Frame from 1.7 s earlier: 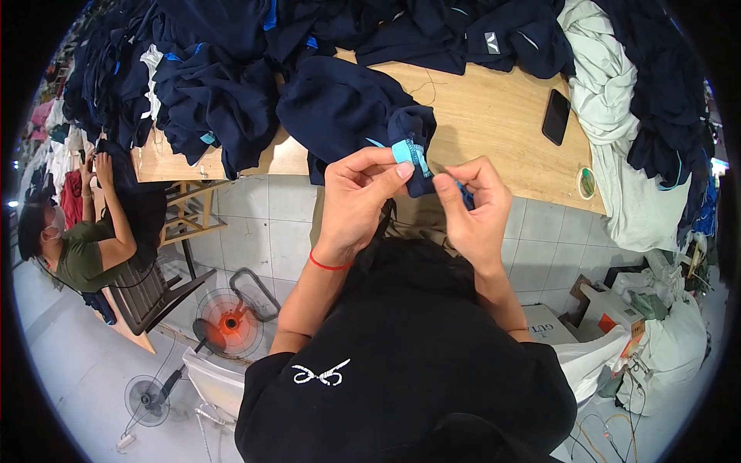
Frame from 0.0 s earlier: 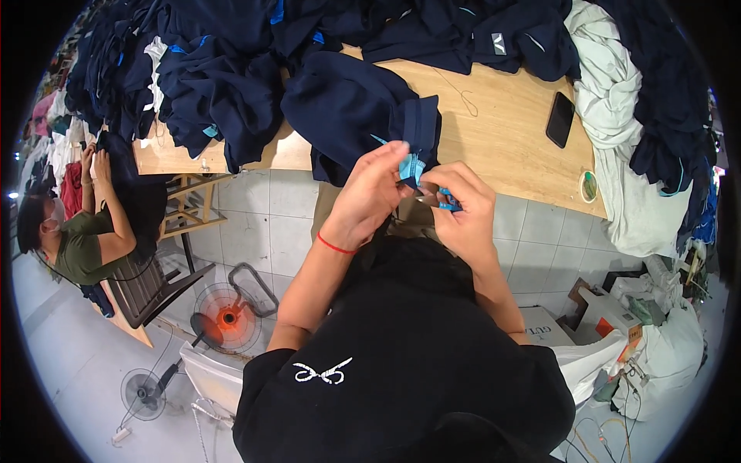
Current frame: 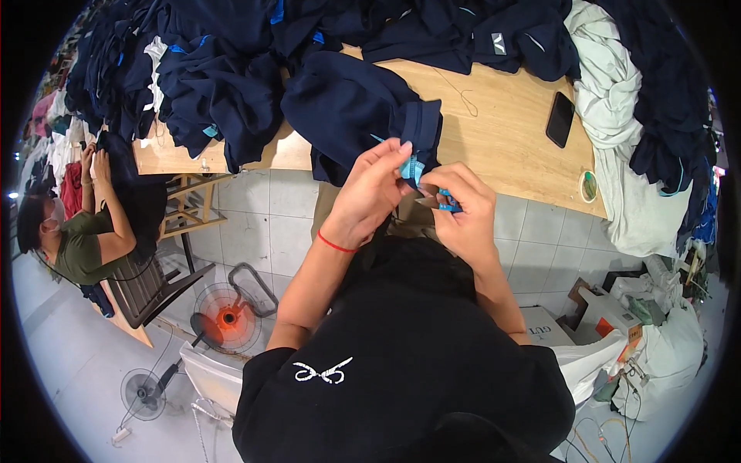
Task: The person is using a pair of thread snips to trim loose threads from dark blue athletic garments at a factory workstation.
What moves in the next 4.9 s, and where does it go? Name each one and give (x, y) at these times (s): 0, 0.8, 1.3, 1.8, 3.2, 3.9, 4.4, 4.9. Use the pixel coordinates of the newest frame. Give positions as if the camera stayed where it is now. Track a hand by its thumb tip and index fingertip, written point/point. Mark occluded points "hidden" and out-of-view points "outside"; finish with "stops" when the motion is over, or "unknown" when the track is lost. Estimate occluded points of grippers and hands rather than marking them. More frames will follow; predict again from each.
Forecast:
blue-handled thread snips: (442, 199) (450, 183) (453, 185) (449, 180) (444, 178) (453, 181) (442, 174) (445, 178)
left hand: (399, 147)/(405, 144) (407, 169)/(405, 159) (413, 176)/(409, 165) (410, 167)/(406, 154) (410, 167)/(405, 153) (400, 161)/(394, 147) (387, 152)/(386, 137) (391, 155)/(386, 144)
right hand: (432, 192)/(429, 181) (425, 185)/(445, 170) (428, 183)/(445, 173) (426, 177)/(441, 170) (422, 180)/(437, 173) (430, 173)/(444, 169) (421, 175)/(437, 163) (420, 178)/(437, 169)

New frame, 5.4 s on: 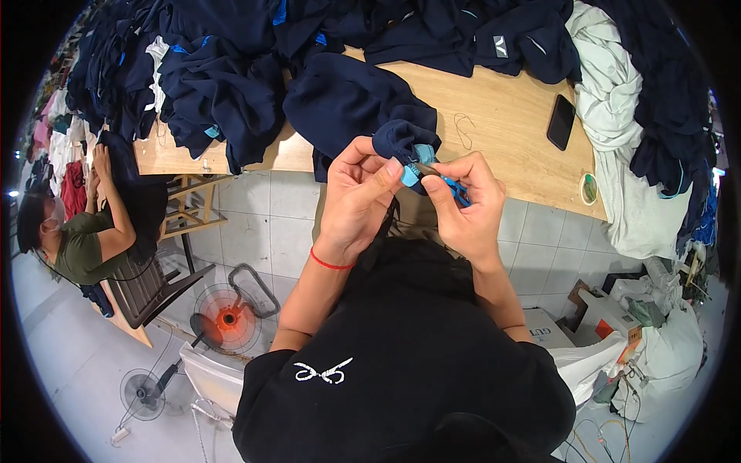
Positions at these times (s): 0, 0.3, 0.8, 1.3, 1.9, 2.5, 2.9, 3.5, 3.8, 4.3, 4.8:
navy athletic shorts with light blue stripes: (355, 109) (356, 108) (358, 108) (358, 110) (359, 108) (413, 119) (425, 107) (431, 116) (434, 113) (436, 114) (430, 99)
blue-handled thread snips: (446, 182) (446, 181) (449, 181) (452, 182) (470, 190) (584, 148) (577, 101) (554, 116) (573, 125) (500, 178) (495, 161)
left hand: (394, 161)/(389, 150) (393, 160)/(389, 149) (399, 163)/(393, 153) (401, 169)/(394, 154) (405, 164)/(399, 152) (347, 165)/(339, 142) (366, 147)/(353, 117) (342, 110)/(332, 81) (347, 99)/(306, 73) (392, 167)/(393, 161) (420, 159)/(419, 138)
right hand: (421, 178)/(438, 172) (422, 179)/(440, 171) (422, 179)/(441, 172) (426, 179)/(444, 173) (432, 177)/(448, 164) (575, 121)/(573, 123) (562, 83)/(573, 74) (535, 105)/(538, 96) (562, 105)/(555, 102) (486, 167)/(491, 155) (471, 146)/(470, 143)

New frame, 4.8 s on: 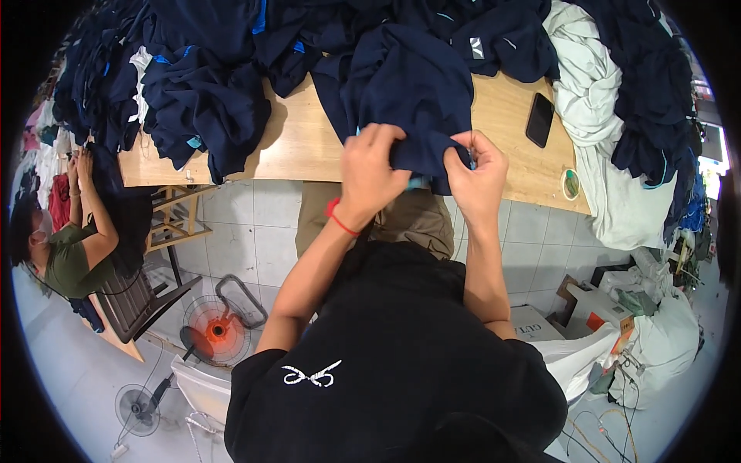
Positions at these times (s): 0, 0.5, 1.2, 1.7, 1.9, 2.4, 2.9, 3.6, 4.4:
navy athletic shorts with light blue stripes: (405, 102) (403, 110) (401, 114) (391, 112) (390, 112) (394, 113) (391, 110) (384, 119) (389, 109)
blue-handled thread snips: (472, 160) (467, 157) (489, 172) (489, 174) (469, 167) (501, 157) (484, 156) (506, 159) (487, 172)
left hand: (398, 162)/(396, 141) (409, 177)/(398, 150) (316, 165)/(315, 153) (305, 159)/(293, 157) (321, 151)/(319, 149) (306, 149)/(319, 156) (313, 162)/(307, 153) (262, 160)/(288, 153) (267, 148)/(304, 118)
right hand: (448, 147)/(447, 143) (446, 154)/(448, 164) (471, 165)/(464, 165) (471, 161)/(467, 161) (455, 150)/(451, 156) (494, 138)/(492, 148) (480, 135)/(479, 143) (497, 141)/(492, 146) (481, 147)/(483, 148)

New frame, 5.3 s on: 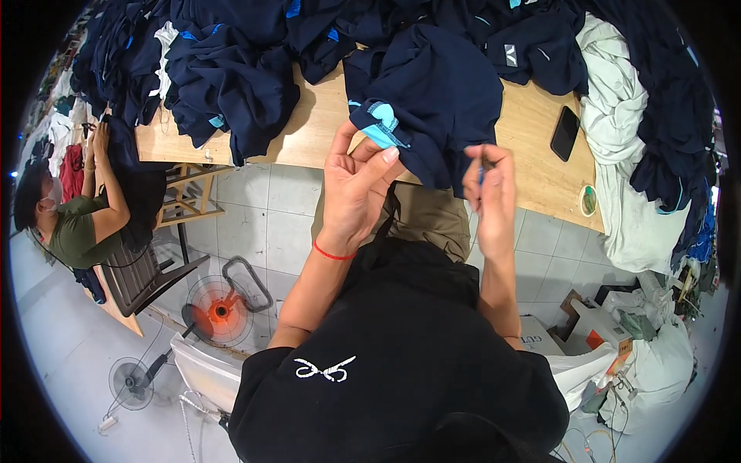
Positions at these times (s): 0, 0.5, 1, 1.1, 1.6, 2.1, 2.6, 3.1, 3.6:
blue-handled thread snips: (480, 174) (453, 184) (453, 181) (453, 180) (458, 172) (473, 165) (483, 164) (442, 173) (443, 177)
left hand: (388, 150)/(369, 113) (397, 162)/(379, 117) (403, 165)/(383, 119) (404, 165)/(383, 118) (399, 159)/(377, 114) (405, 161)/(381, 120) (399, 154)/(385, 122) (394, 147)/(400, 139) (403, 159)/(408, 150)
right hand: (482, 166)/(471, 156) (428, 178)/(439, 177) (425, 173)/(440, 175) (425, 171)/(440, 174) (429, 168)/(443, 158) (446, 154)/(450, 154) (463, 151)/(455, 161) (428, 170)/(441, 160) (423, 172)/(432, 170)

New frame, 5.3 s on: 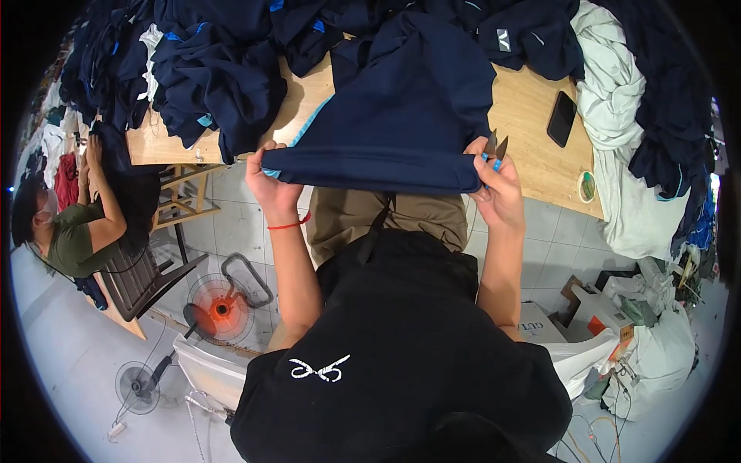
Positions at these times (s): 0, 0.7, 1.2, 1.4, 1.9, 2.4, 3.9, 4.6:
navy athletic shorts with light blue stripes: (399, 116) (408, 108) (415, 102) (417, 102) (418, 103) (402, 110) (429, 84) (416, 118)
blue-handled thread snips: (493, 157) (485, 153) (467, 159) (470, 158) (472, 158) (477, 159) (624, 103) (561, 160)
left hand: (259, 147)/(266, 153) (296, 134)/(300, 129) (421, 165)/(417, 162) (389, 147)/(395, 161) (398, 150)/(393, 157) (292, 128)/(287, 124) (258, 24)/(252, 16) (329, 136)/(329, 122)
right hand: (473, 157)/(469, 153) (479, 145)/(466, 141) (449, 150)/(442, 144) (452, 149)/(446, 143) (454, 152)/(448, 146) (450, 160)/(456, 148) (613, 79)/(612, 76) (529, 136)/(540, 139)

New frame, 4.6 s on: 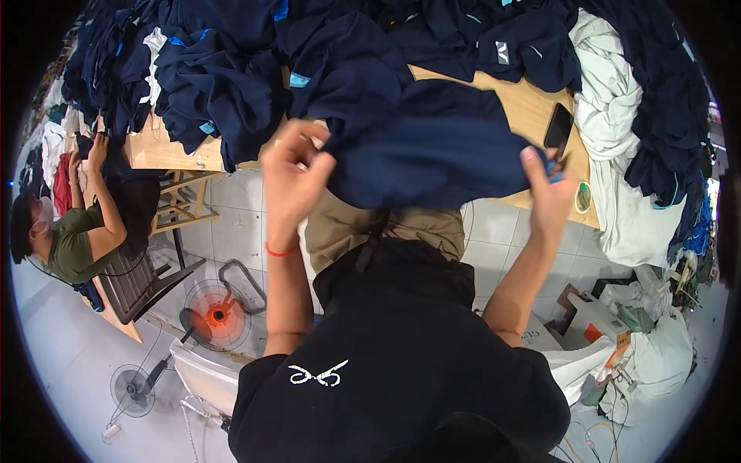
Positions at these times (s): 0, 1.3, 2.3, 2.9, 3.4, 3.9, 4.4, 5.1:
navy athletic shorts with light blue stripes: (411, 133) (394, 126) (392, 120) (396, 143) (396, 161) (394, 160) (388, 153) (394, 140)
blue-handled thread snips: (555, 170) (498, 158) (488, 159) (536, 163) (578, 179) (582, 183) (574, 180) (541, 179)
left hand: (326, 151)/(327, 138) (313, 139)/(318, 137) (336, 145)/(344, 141) (283, 146)/(304, 137) (250, 154)/(261, 146) (251, 149)/(264, 140) (254, 148)/(267, 137) (235, 136)/(277, 121)
right hand: (522, 147)/(533, 150) (482, 161)/(486, 153) (472, 150)/(481, 143) (529, 158)/(524, 158) (567, 171)/(563, 163) (569, 175)/(566, 159) (560, 173)/(560, 150) (533, 165)/(530, 150)

